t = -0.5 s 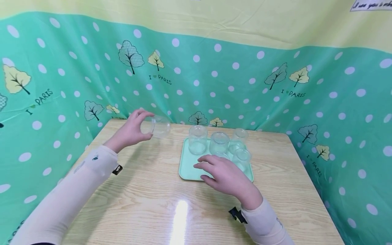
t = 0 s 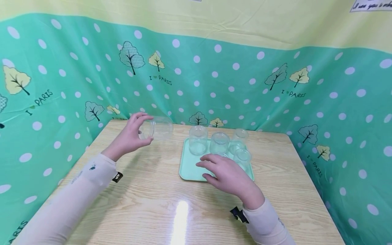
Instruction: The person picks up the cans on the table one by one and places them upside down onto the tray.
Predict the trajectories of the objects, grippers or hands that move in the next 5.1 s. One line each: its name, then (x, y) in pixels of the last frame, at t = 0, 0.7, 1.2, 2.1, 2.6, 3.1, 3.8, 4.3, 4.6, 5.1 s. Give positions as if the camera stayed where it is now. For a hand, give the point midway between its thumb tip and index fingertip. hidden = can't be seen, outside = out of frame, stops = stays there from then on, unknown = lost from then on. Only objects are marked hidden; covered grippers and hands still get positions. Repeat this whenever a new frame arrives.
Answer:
clear plastic can: (157, 128) (162, 131) (168, 133) (181, 141) (188, 148) (191, 150) (195, 154) stops
left hand: (149, 129) (152, 133) (157, 137) (166, 149) (172, 155) (175, 156) (178, 159) (180, 161) stops
right hand: (197, 172) (199, 168) (200, 167) (207, 162) (210, 159) (213, 153) (209, 155) (209, 159) stops

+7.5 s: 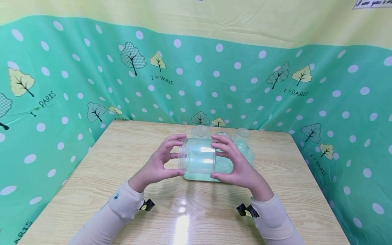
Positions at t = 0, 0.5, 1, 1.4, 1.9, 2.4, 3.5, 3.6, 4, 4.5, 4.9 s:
clear plastic can: (198, 156) (198, 155) (198, 155) (199, 154) (201, 153) (203, 152) (207, 149) stops
right hand: (210, 162) (210, 162) (211, 162) (211, 161) (213, 161) (214, 159) (220, 157) stops

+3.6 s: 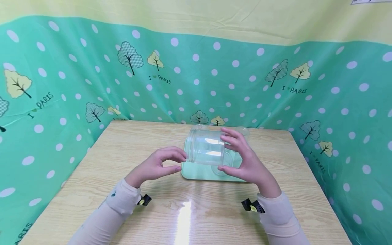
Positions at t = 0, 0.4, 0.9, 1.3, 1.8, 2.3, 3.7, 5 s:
clear plastic can: (205, 148) (205, 147) (205, 146) (203, 145) (201, 146) (198, 146) (194, 152) (194, 154)
left hand: (181, 168) (183, 174) (186, 179) (187, 183) (188, 183) (188, 186) (187, 190) (189, 193)
right hand: (218, 155) (218, 155) (217, 154) (216, 154) (212, 154) (209, 152) (197, 156) (193, 151)

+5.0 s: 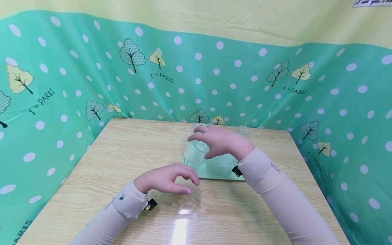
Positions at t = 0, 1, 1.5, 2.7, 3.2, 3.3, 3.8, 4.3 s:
clear plastic can: (197, 152) (196, 157) (196, 161) stops
right hand: (195, 150) (193, 155) (193, 159) stops

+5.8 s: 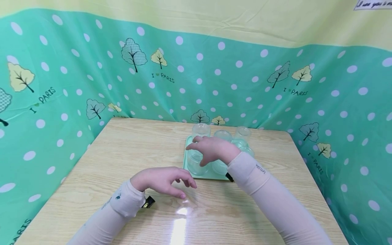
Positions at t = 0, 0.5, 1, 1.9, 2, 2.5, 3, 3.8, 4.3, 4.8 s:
left hand: (188, 195) (187, 192) (187, 191) (187, 185) (187, 184) (189, 177) (188, 175) (185, 171) (184, 166) (184, 165)
right hand: (191, 158) (192, 158) (193, 157) (196, 161) (197, 161) (197, 163) (200, 166) (206, 165) (213, 166) (222, 165)

